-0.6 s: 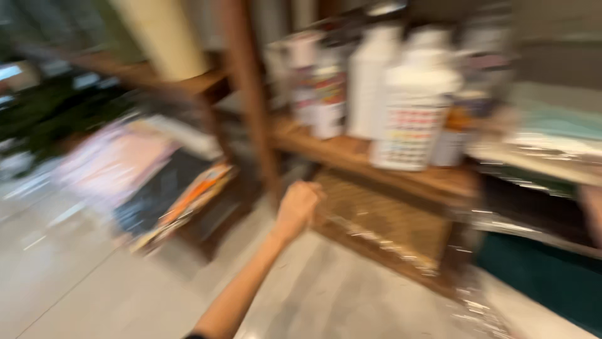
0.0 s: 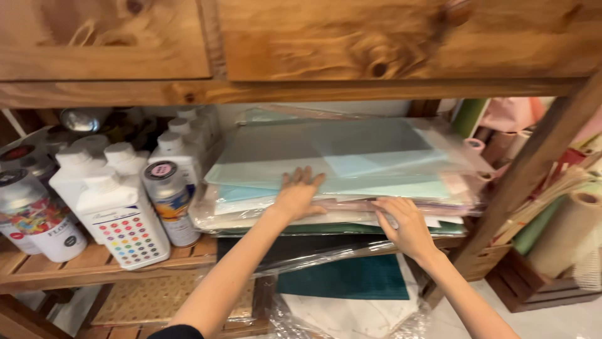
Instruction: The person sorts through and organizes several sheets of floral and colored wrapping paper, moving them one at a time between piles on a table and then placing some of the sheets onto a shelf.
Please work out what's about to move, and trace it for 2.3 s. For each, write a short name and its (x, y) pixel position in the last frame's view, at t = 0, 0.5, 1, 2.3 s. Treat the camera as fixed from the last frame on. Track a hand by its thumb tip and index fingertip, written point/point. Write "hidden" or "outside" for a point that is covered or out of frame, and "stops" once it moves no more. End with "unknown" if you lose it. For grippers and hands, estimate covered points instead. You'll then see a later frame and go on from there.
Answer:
left hand: (326, 216)/(325, 178) (336, 209)/(336, 192) (328, 204)/(351, 170) (345, 198)/(343, 171)
right hand: (378, 216)/(374, 210) (376, 221)/(389, 224) (375, 225)/(386, 223) (355, 203)/(363, 202)

